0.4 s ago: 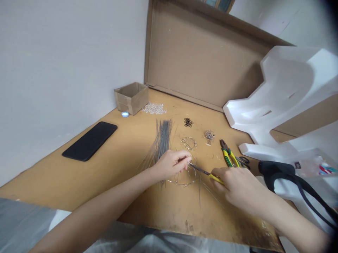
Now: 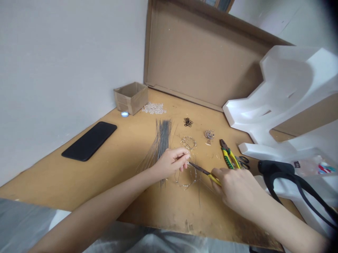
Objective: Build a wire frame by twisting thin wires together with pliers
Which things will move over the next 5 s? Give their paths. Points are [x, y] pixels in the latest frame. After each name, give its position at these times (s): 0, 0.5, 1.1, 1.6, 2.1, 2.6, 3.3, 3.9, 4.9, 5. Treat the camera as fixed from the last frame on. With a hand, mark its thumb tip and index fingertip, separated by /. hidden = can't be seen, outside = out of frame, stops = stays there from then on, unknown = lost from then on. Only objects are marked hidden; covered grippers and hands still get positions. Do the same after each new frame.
yellow-handled needle-nose pliers: [208, 174] [208, 171] [215, 176] [207, 170] hidden hidden [209, 168] stops
looped wire frame: [184, 174] [184, 171] [187, 181] [189, 176] [190, 174] [189, 168] stops
left hand: [189, 156]/[189, 162] [188, 156]/[189, 161] [189, 155]/[188, 160] [189, 152]/[188, 157] [190, 154]/[190, 158] [189, 155]/[190, 160] [189, 152]/[190, 151] [190, 159]/[190, 155] [191, 163]/[189, 158] [191, 164]/[190, 157]
right hand: [215, 178]/[220, 183] [215, 178]/[218, 182] [224, 183]/[225, 190] [207, 170]/[211, 169] [201, 158]/[188, 167] [195, 165]/[191, 163] [200, 159]/[197, 158] stops

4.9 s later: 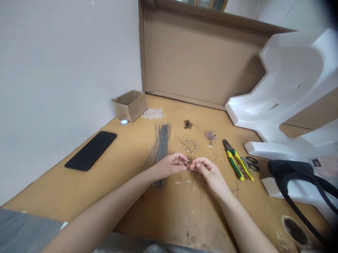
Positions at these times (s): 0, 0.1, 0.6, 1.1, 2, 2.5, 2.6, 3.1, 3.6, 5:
left hand: [189, 168]/[187, 162] [189, 169]/[188, 161] [188, 169]/[192, 154] [186, 161]/[187, 156] [184, 159]/[185, 160] [183, 159]/[185, 161] [182, 158]/[184, 161] [183, 155]/[184, 158] [185, 158]/[185, 155] [182, 156]/[183, 164]
right hand: [197, 163]/[193, 163] [197, 163]/[194, 163] [201, 160]/[197, 162] [197, 165]/[195, 165] [196, 169]/[193, 162] [197, 167]/[196, 156] [196, 166]/[197, 155] [199, 163]/[199, 153] [201, 164]/[200, 153] [199, 165]/[198, 155]

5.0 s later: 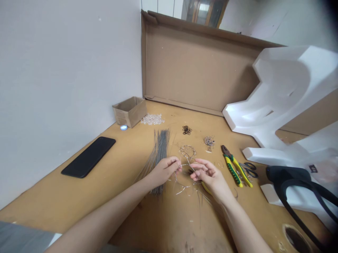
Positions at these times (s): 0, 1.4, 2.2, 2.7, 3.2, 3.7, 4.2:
looped wire frame: [185, 176] [160, 168] [175, 198] [179, 199] [179, 196] [178, 193] [178, 193]
left hand: [181, 163]/[181, 170] [168, 144]/[167, 150] [182, 178]/[176, 184] [184, 185]/[177, 189] [180, 180]/[177, 181] [181, 162]/[181, 158] [181, 164]/[184, 162]
right hand: [197, 171]/[196, 161] [205, 179]/[205, 184] [193, 173]/[192, 174] [187, 168]/[188, 167] unknown

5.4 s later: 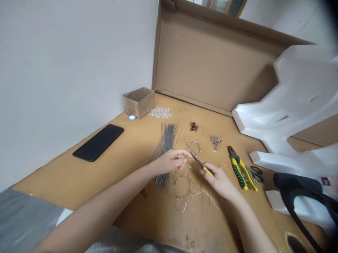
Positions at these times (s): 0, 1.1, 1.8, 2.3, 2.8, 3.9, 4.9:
yellow-handled needle-nose pliers: [204, 167] [193, 156] [203, 165] [203, 163] [204, 164] [204, 166] [202, 162]
short thin wire piece: [190, 155] [182, 153] [188, 150] [188, 150] [187, 152] [188, 156] [186, 156]
left hand: [188, 161]/[193, 159] [181, 153]/[184, 154] [186, 152]/[190, 151] [186, 153]/[190, 152] [186, 153]/[189, 156] [189, 159]/[189, 162] [186, 151]/[182, 152]
right hand: [202, 170]/[202, 175] [202, 162]/[194, 152] [206, 170]/[196, 167] [205, 167]/[196, 165] [205, 169]/[198, 164] [206, 171]/[197, 170] [201, 165]/[203, 161]

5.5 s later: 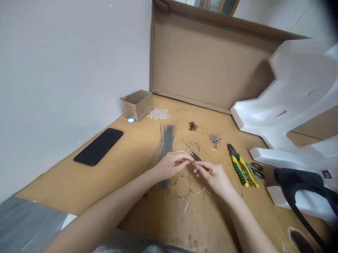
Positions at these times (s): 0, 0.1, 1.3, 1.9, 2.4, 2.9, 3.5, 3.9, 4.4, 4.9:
short thin wire piece: [192, 162] [192, 159] [187, 153] [187, 154] [188, 155] [189, 155] [188, 158] [187, 157] [185, 157] [186, 161]
left hand: [187, 163]/[193, 162] [184, 162]/[193, 158] [184, 155]/[186, 156] [184, 154]/[185, 161] [185, 157]/[185, 157] [184, 156]/[184, 157] [183, 157]/[186, 159] [184, 157]/[185, 160] [185, 156]/[184, 158] [185, 153]/[181, 155]
right hand: [197, 166]/[192, 165] [198, 165]/[194, 163] [192, 157]/[188, 157] [190, 156]/[187, 159] [192, 157]/[190, 159] [195, 155]/[192, 159] [190, 160]/[190, 162] [189, 160]/[190, 162] [202, 169]/[203, 160] [207, 173]/[205, 162]

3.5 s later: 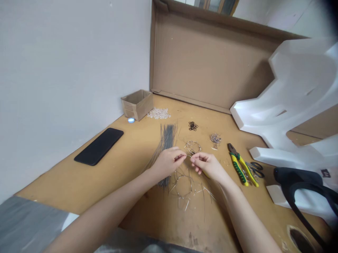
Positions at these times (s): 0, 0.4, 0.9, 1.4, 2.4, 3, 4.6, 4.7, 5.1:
yellow-handled needle-nose pliers: [199, 160] [200, 161] [201, 162] [201, 161] [203, 173] [203, 173] [199, 167] [201, 163] [197, 163]
short thin wire piece: [189, 157] [187, 157] [185, 157] [186, 160] [185, 165] [185, 165] [185, 157] [186, 155] [193, 163]
left hand: [184, 157]/[186, 159] [185, 156]/[185, 160] [185, 155]/[184, 157] [185, 152]/[181, 154] [185, 155]/[181, 156] [185, 156]/[182, 157] [185, 150]/[189, 153] [186, 151]/[190, 154] [190, 161]/[194, 165]
right hand: [190, 160]/[191, 161] [189, 160]/[190, 162] [202, 169]/[203, 160] [207, 173]/[205, 162] [207, 178]/[200, 174] [206, 177]/[199, 177] [200, 169]/[197, 168] [200, 168]/[199, 162] [199, 162]/[195, 164]

